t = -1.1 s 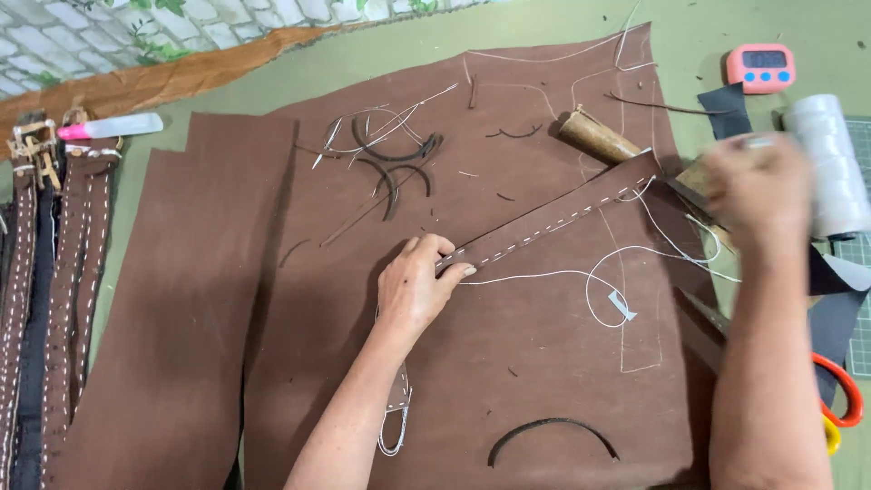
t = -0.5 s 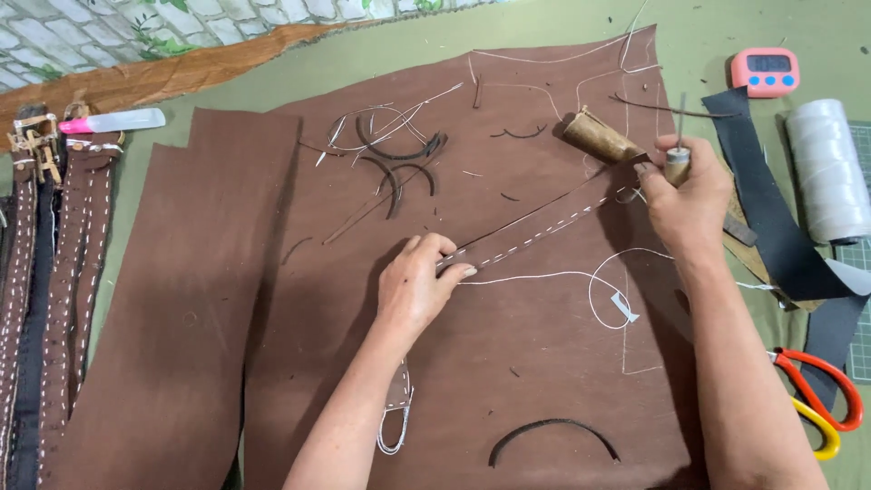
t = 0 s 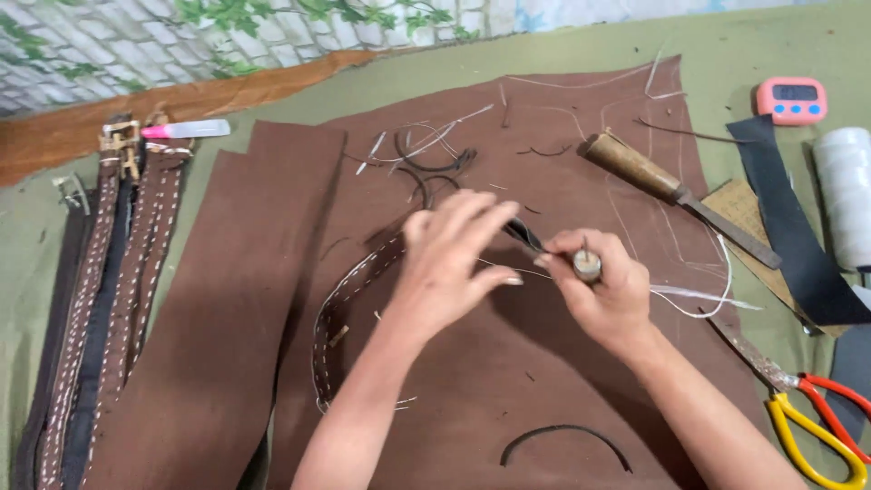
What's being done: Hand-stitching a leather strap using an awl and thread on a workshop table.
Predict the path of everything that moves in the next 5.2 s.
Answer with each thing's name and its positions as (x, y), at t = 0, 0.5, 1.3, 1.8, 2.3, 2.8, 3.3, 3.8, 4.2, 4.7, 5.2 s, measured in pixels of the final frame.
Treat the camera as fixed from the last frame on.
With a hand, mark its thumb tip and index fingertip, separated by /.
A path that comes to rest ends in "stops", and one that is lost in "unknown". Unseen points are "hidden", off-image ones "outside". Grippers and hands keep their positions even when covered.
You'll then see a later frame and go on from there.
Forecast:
brown leather strap with white stitching: (365, 272) (387, 257) (395, 252) (469, 251) (411, 303) (382, 333) (403, 335) (390, 337) (388, 339) (391, 338) (400, 333)
wooden-handled awl: (587, 263) (605, 247) (589, 254) (710, 205) (637, 219) (602, 242) (608, 233) (595, 240) (587, 250) (626, 217) (664, 245)
left hand: (506, 274)/(509, 211) (528, 239)/(529, 228) (541, 247)/(531, 223) (469, 273)/(456, 250) (346, 352)/(341, 316) (536, 273)/(535, 232) (548, 243)/(549, 233) (526, 229)/(526, 221) (519, 225)/(522, 214) (545, 222)/(548, 211) (555, 235)/(549, 219)
right hand: (547, 258)/(559, 243) (560, 243)/(570, 227) (544, 257)/(562, 223) (655, 193)/(668, 193) (587, 232)/(601, 221) (558, 260)/(566, 241) (569, 247)/(573, 230) (590, 217)/(573, 198) (576, 241)/(557, 231) (602, 228)/(616, 182) (707, 305)/(644, 253)

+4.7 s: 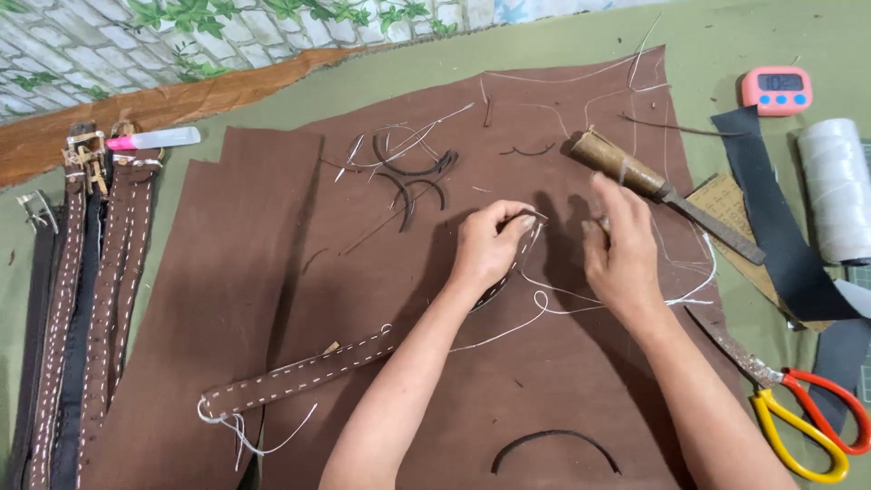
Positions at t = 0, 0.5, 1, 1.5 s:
wooden-handled awl: (610, 218) (648, 242) (655, 209) (626, 203)
left hand: (529, 223)/(532, 212) (540, 235)/(533, 219) (541, 237)/(539, 223) (542, 244)/(539, 221)
right hand: (586, 229)/(598, 183) (691, 300)/(628, 251) (643, 212)/(651, 199) (625, 187)/(625, 189)

